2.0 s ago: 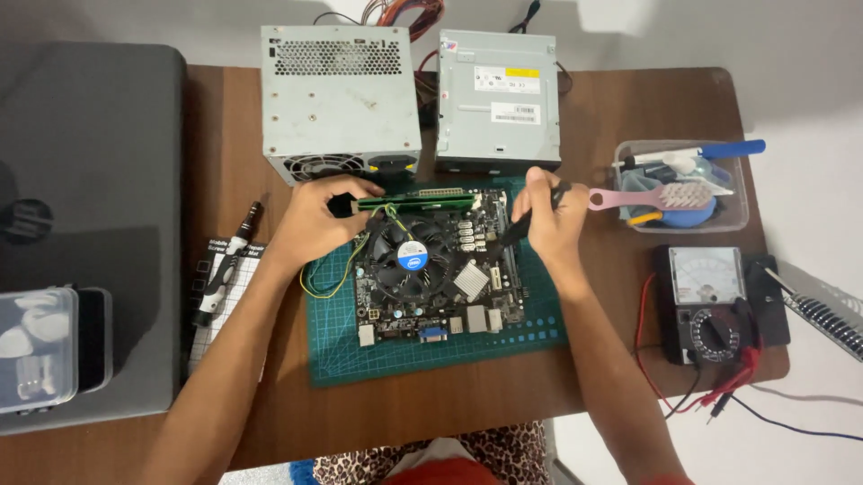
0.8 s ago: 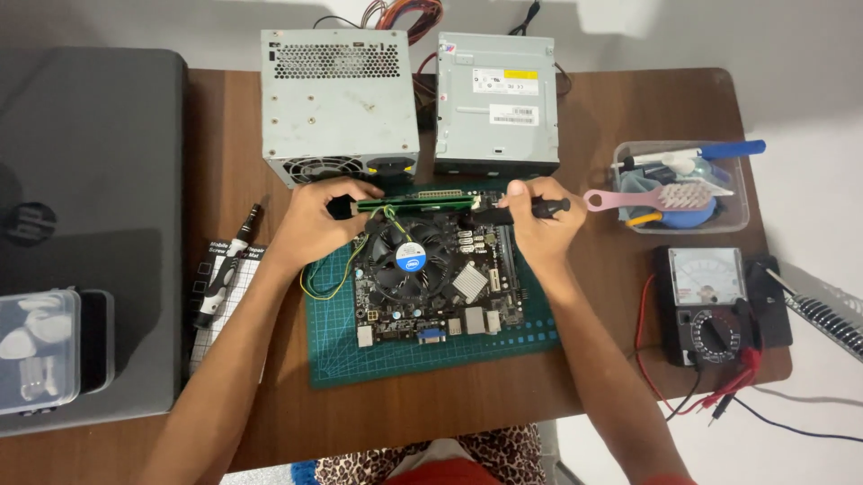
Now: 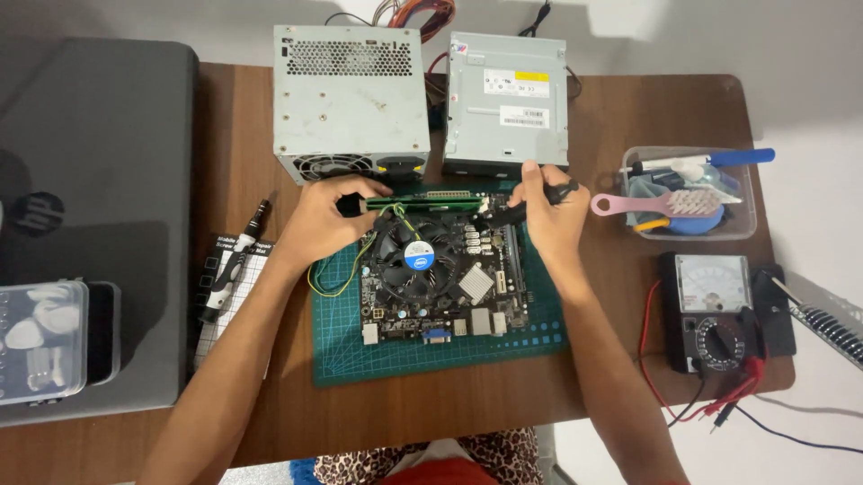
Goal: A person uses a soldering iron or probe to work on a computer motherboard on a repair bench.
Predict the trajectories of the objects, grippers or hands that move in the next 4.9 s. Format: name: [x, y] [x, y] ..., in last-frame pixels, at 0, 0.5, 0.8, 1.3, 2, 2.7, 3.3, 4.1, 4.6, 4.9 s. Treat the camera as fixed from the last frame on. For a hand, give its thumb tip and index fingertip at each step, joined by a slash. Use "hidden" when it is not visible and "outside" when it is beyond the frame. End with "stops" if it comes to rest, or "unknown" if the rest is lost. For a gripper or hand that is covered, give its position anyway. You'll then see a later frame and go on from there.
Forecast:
left hand: [378, 211]/[385, 205] [376, 211]/[385, 205] [376, 212]/[383, 204] [375, 213]/[380, 207] [377, 215]/[378, 207] [377, 215]/[380, 205] [377, 219]/[382, 211] [379, 209]/[399, 190] stops
right hand: [530, 161]/[516, 202] [542, 160]/[526, 200] [551, 162]/[531, 202] [544, 167]/[533, 210] [515, 170]/[510, 204] [527, 168]/[514, 207] stops

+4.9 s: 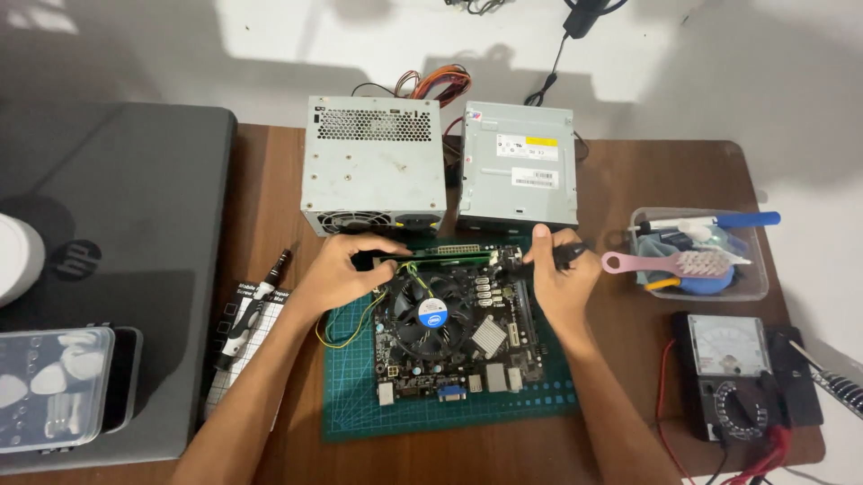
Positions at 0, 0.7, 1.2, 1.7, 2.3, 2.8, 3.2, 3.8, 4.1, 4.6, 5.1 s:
black cleaning brush: [546, 261] [542, 264] [544, 262] [547, 256] [552, 261] [550, 263] [548, 257] [536, 271] [529, 267] [533, 260] [535, 258]
left hand: [397, 259]/[413, 246] [395, 263]/[409, 251] [395, 266]/[410, 253] [398, 267]/[408, 253] [397, 262]/[412, 251] [399, 260]/[413, 246] [396, 268]/[412, 253] [397, 262]/[414, 249] [396, 260]/[415, 249] [392, 271]/[416, 256] [381, 268]/[416, 256]
right hand: [541, 225]/[530, 262] [531, 232]/[523, 261] [538, 223]/[525, 257] [549, 219]/[534, 251] [547, 231]/[539, 258] [545, 237]/[535, 261] [562, 219]/[541, 256] [543, 234]/[507, 246] [529, 241]/[497, 243] [553, 226]/[506, 246] [537, 223]/[510, 246]

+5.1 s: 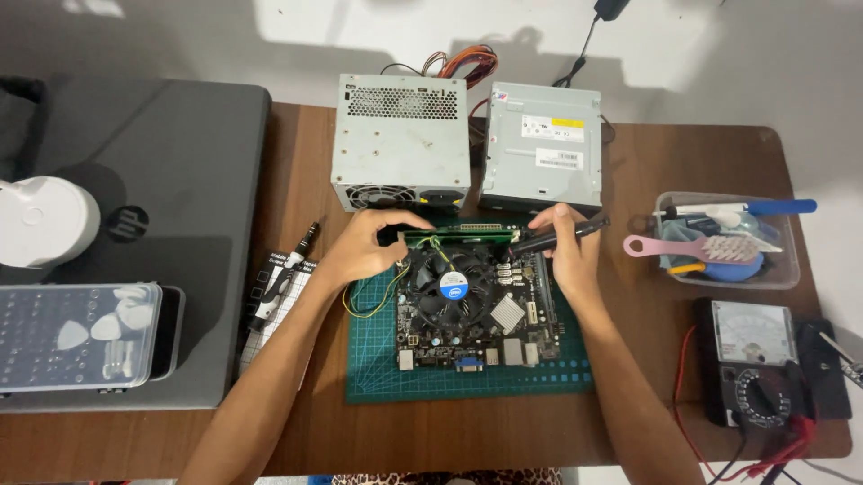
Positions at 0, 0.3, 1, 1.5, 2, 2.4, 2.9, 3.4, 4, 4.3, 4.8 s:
right hand: [560, 203]/[531, 226] [538, 212]/[540, 227] [565, 201]/[557, 240] [563, 200]/[564, 194] [515, 227]/[541, 224] [530, 215]/[553, 230] [551, 205]/[559, 232] [550, 210]/[562, 221] [526, 223]/[582, 185] [522, 226]/[566, 180] [523, 220]/[569, 183]

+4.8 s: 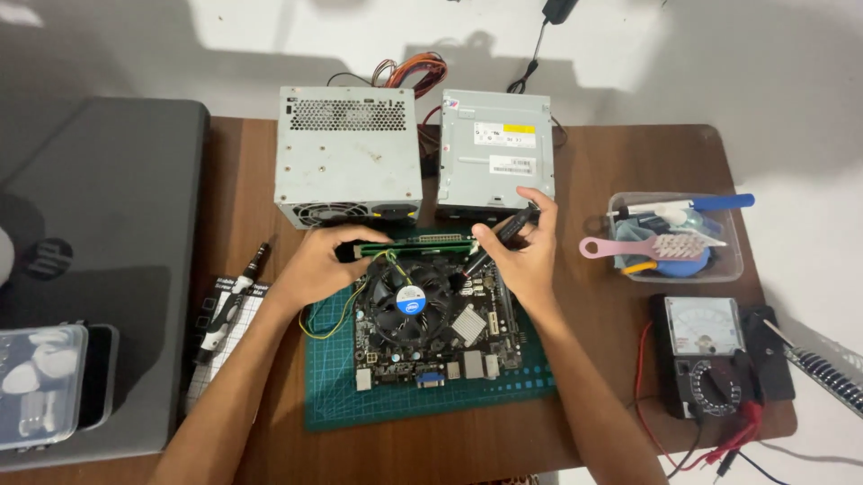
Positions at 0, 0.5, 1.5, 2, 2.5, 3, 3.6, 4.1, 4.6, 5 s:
black cleaning brush: [496, 244] [500, 236] [506, 239] [508, 239] [501, 239] [500, 239] [510, 243] [507, 242] [507, 244] [517, 244]
right hand: [478, 227]/[522, 190] [487, 221]/[532, 196] [512, 215]/[532, 196] [517, 215]/[532, 193] [477, 227]/[496, 229] [468, 235]/[496, 233] [476, 234]/[496, 251] [468, 237]/[491, 254] [483, 225]/[494, 253] [500, 214]/[504, 251]

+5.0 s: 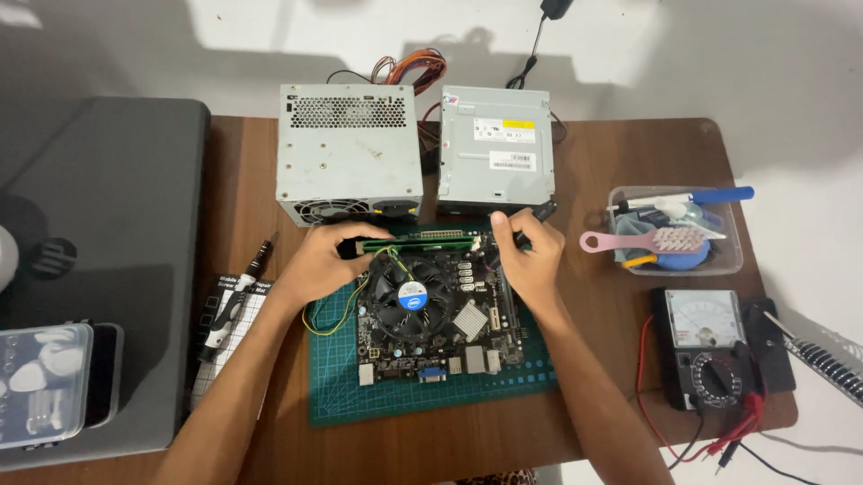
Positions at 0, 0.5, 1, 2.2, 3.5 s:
black cleaning brush: [518, 238] [525, 232] [522, 232] [508, 242] [487, 242]
right hand: [500, 209]/[504, 246] [516, 205]/[515, 236] [507, 208]/[512, 239] [492, 216]/[490, 239] [494, 240]/[486, 227]

